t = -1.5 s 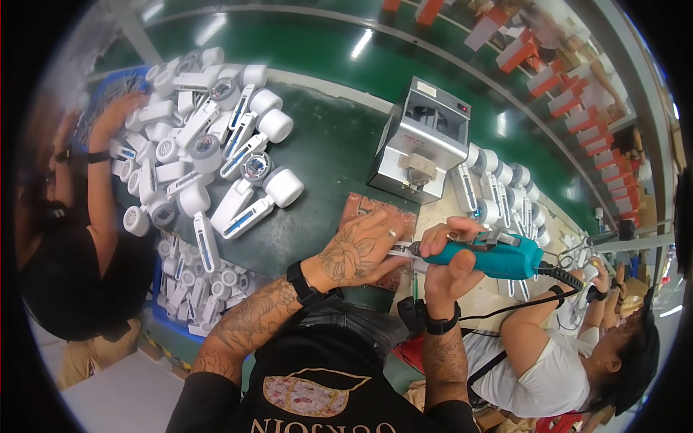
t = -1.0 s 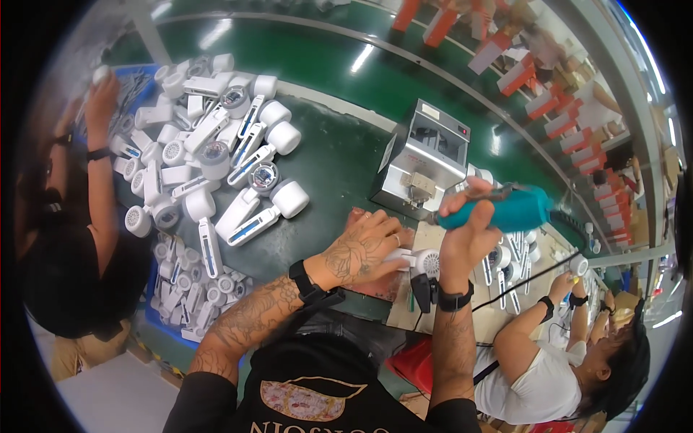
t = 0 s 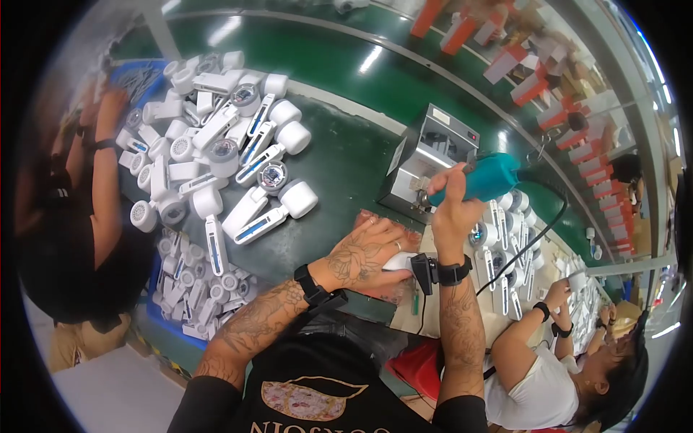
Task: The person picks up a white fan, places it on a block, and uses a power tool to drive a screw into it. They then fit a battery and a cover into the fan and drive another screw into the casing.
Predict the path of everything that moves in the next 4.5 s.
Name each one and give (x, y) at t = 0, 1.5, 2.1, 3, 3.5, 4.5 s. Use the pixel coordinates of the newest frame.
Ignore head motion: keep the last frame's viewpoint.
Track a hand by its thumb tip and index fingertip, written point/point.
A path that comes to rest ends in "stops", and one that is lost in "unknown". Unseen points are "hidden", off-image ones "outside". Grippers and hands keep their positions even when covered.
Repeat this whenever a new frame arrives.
teal electric screwdriver: (476, 182) (489, 179) (488, 261) (511, 316) (488, 331) (495, 337)
white handheld fan: (403, 262) (403, 260) (407, 260) (405, 285) (160, 94) hidden
left hand: (403, 274)/(408, 245) (397, 270)/(401, 243) (398, 269)/(404, 246) (377, 289)/(392, 274) (165, 106)/(157, 101) (436, 280)/(462, 261)
right hand: (458, 168)/(449, 171) (469, 164)/(460, 162) (473, 256)/(461, 234) (514, 316)/(494, 287) (480, 337)/(464, 306) (473, 344)/(473, 312)

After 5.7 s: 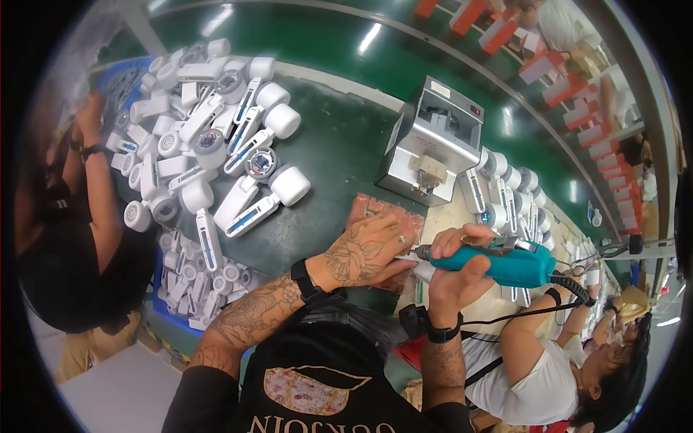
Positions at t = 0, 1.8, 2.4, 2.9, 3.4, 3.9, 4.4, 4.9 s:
teal electric screwdriver: (498, 263) (496, 265) (499, 259) (502, 157) (503, 209) (491, 230) (491, 211) (486, 168)
white handheld fan: (414, 263) (412, 265) (415, 262) (409, 248) (416, 246) (412, 247) stops
left hand: (408, 265)/(410, 240) (409, 264)/(400, 248) (408, 265)/(414, 239) (410, 257)/(413, 230) stops
right hand: (488, 266)/(467, 225) (475, 264)/(467, 223) (483, 263)/(469, 219) (484, 142)/(474, 133) (482, 193)/(468, 186) (468, 222)/(458, 211) (469, 198)/(459, 191) (464, 157)/(456, 154)

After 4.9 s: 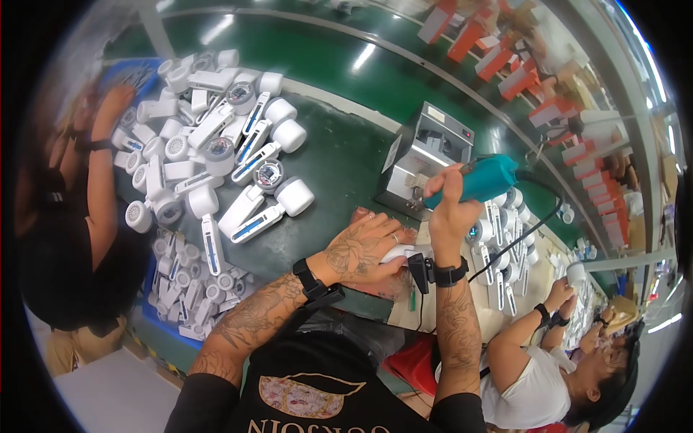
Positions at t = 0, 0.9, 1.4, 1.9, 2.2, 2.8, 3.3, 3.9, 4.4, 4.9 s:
teal electric screwdriver: (474, 183) (477, 258) (490, 342) (472, 331) (468, 321) (494, 360) (490, 346) (501, 274) (490, 261) (487, 260)
white handheld fan: (402, 253) (403, 252) (407, 270) (171, 119) (156, 92) hidden hidden hidden hidden hidden
white handheld fan: hidden hidden hidden hidden hidden (461, 266) (457, 274) (411, 256) (407, 258) (405, 259)
left hand: (400, 262)/(406, 238) (400, 260)/(406, 238) (389, 281)/(398, 261) (174, 121)/(184, 118) (157, 101)/(155, 91) (473, 294)/(456, 274) (447, 285)/(451, 268) (399, 265)/(403, 245) (401, 267)/(400, 248) (403, 267)/(397, 252)
right hand: (455, 173)/(448, 171) (452, 249)/(446, 244) (478, 350)/(468, 314) (456, 339)/(447, 310) (447, 327)/(441, 300) (473, 368)/(473, 334) (472, 350)/(473, 322) (493, 280)/(472, 241) (479, 262)/(459, 231) (474, 261)/(455, 228)

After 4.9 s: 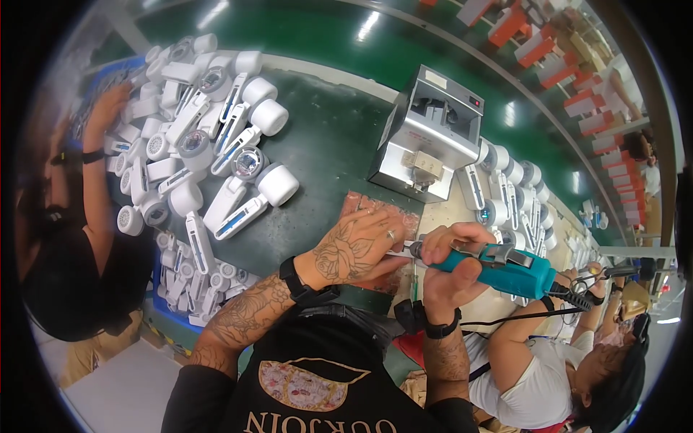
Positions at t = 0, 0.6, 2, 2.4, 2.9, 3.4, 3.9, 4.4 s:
teal electric screwdriver: (496, 267) (494, 267) (503, 205) (494, 232) (487, 223) (491, 167) (492, 261) (487, 254)
left hand: (403, 260)/(395, 245) (401, 264)/(394, 246) (402, 261)/(409, 223) (400, 261)/(408, 223) (401, 260)/(405, 225) (402, 260)/(410, 225) stops
right hand: (478, 271)/(460, 222) (472, 273)/(461, 220) (473, 187)/(461, 178) (466, 223)/(455, 206) (459, 211)/(448, 212) (465, 147)/(455, 148) (468, 256)/(459, 230) (458, 248)/(452, 240)

